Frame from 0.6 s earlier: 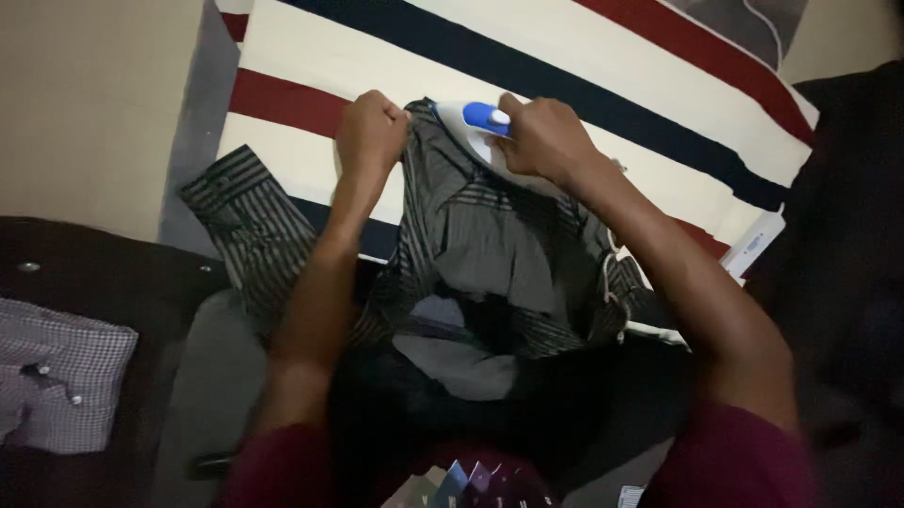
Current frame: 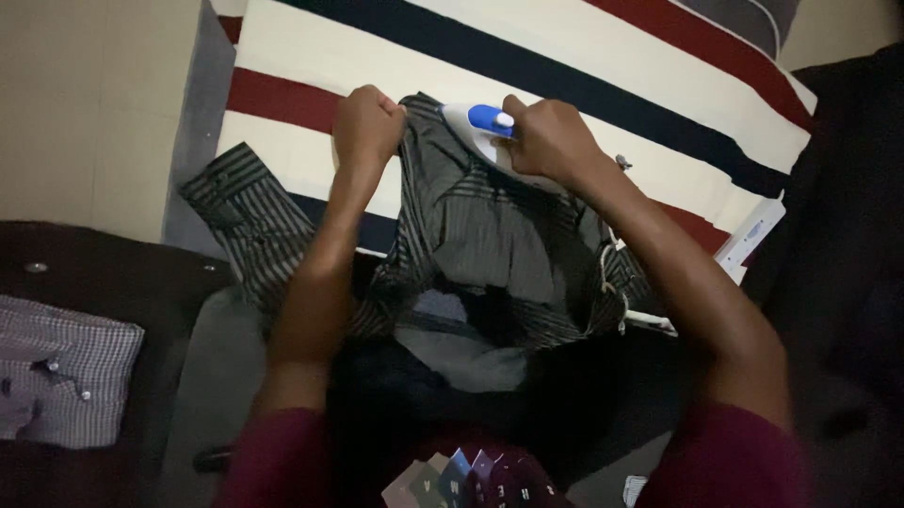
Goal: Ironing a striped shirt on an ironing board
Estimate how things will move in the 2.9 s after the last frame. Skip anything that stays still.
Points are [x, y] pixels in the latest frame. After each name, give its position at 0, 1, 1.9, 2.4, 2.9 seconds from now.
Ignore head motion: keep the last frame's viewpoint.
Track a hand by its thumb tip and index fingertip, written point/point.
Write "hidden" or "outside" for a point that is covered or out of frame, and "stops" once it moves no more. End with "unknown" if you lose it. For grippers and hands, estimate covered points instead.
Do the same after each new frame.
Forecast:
white and blue iron: [501, 143] [505, 137] [646, 192] [712, 196] [711, 184]
left hand: [402, 106]/[391, 114] [402, 109]/[389, 117] [407, 108]/[397, 99] [603, 181]/[608, 158] [629, 180]/[620, 171]
right hand: [500, 144]/[507, 114] [505, 140]/[510, 108] [659, 202]/[663, 178] [724, 204]/[741, 199] [711, 188]/[733, 194]

